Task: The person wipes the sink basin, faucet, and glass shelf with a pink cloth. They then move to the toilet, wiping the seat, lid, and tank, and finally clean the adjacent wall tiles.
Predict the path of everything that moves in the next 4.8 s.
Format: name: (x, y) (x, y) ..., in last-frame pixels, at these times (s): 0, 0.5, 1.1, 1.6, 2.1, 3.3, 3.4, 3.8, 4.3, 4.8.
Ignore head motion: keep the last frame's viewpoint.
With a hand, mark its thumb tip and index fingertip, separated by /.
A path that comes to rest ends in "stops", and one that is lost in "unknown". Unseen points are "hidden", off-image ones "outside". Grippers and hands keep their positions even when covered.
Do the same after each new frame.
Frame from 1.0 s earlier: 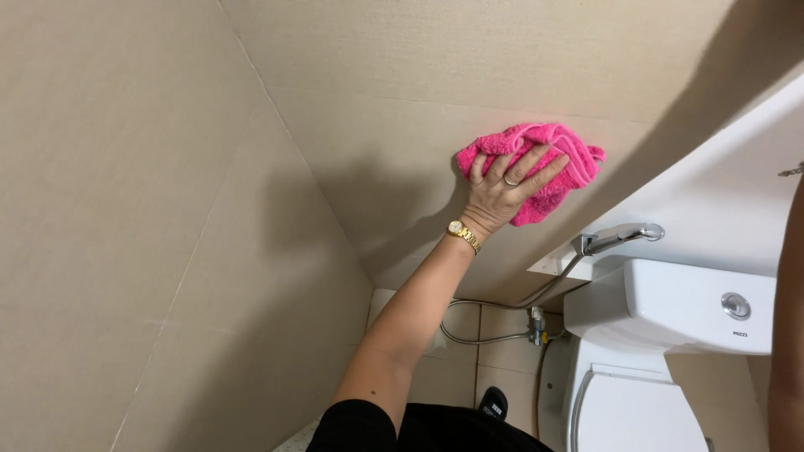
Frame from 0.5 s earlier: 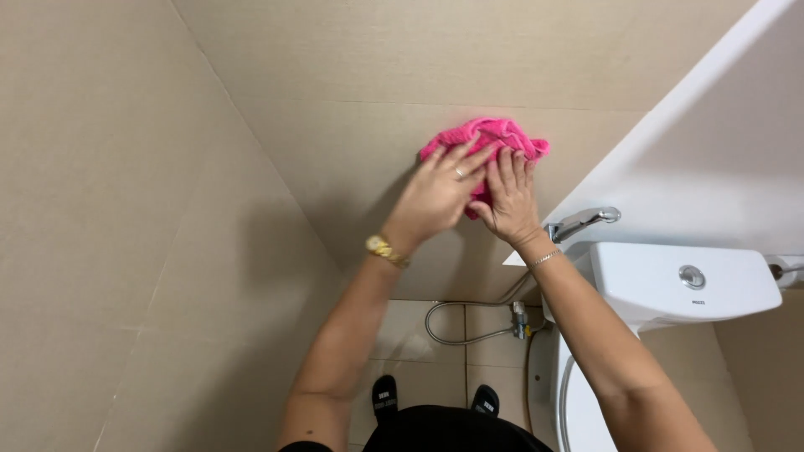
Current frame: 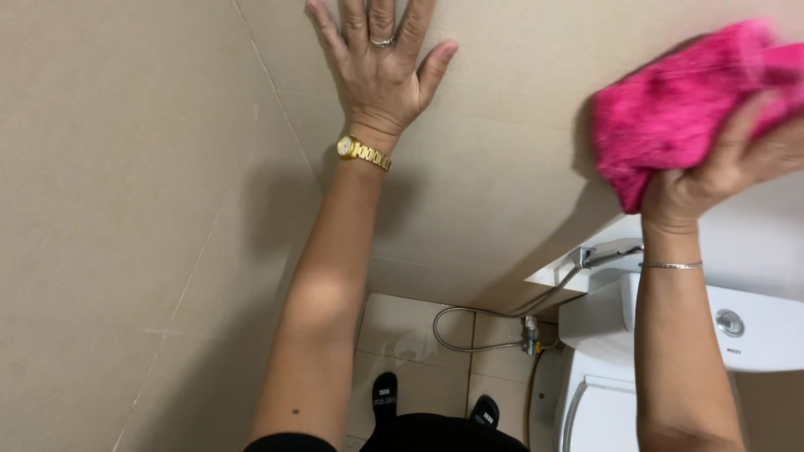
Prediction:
pink cloth: (685, 110) (519, 204) (555, 309) (546, 298) (527, 312) (562, 318) (564, 321) (571, 324) (571, 311) (510, 344)
left hand: (458, 40)/outside (450, 44)/outside (510, 228)/(506, 202) (486, 294)/(481, 240) (519, 274)/(522, 273) (469, 249)/(453, 243) (469, 248)/(459, 245) (472, 249)/(468, 250) (478, 225)/(470, 221) (455, 315)/(423, 254)
right hand: (650, 116)/(724, 100) (520, 212)/(504, 195) (603, 288)/(614, 269) (614, 314)/(616, 300) (572, 319)/(580, 294) (638, 320)/(645, 306) (637, 325)/(644, 311) (647, 331)/(652, 319) (674, 313)/(681, 300) (581, 360)/(606, 322)

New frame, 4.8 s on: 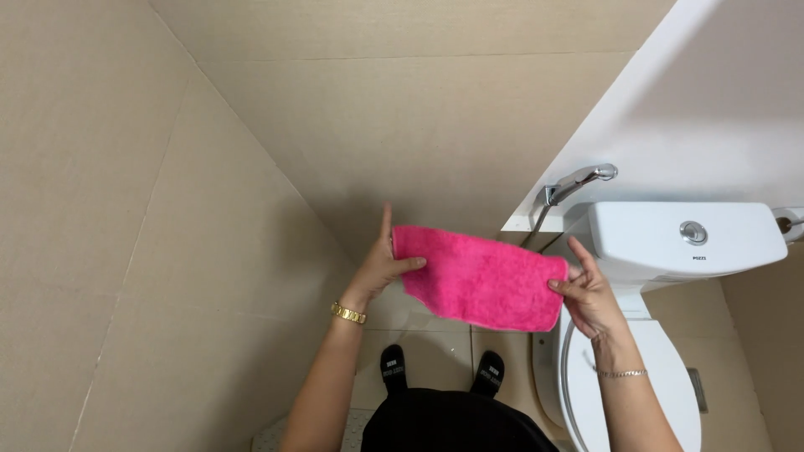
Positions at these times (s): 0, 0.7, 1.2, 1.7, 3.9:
pink cloth: (481, 280) (469, 277) (473, 244) outside (514, 89)
left hand: (423, 260)/(387, 209) (463, 263)/(455, 255) (475, 302)/(482, 268) outside unknown
right hand: (551, 284)/(572, 246) (497, 258)/(492, 257) (517, 219)/(483, 217) outside (478, 122)/(490, 82)

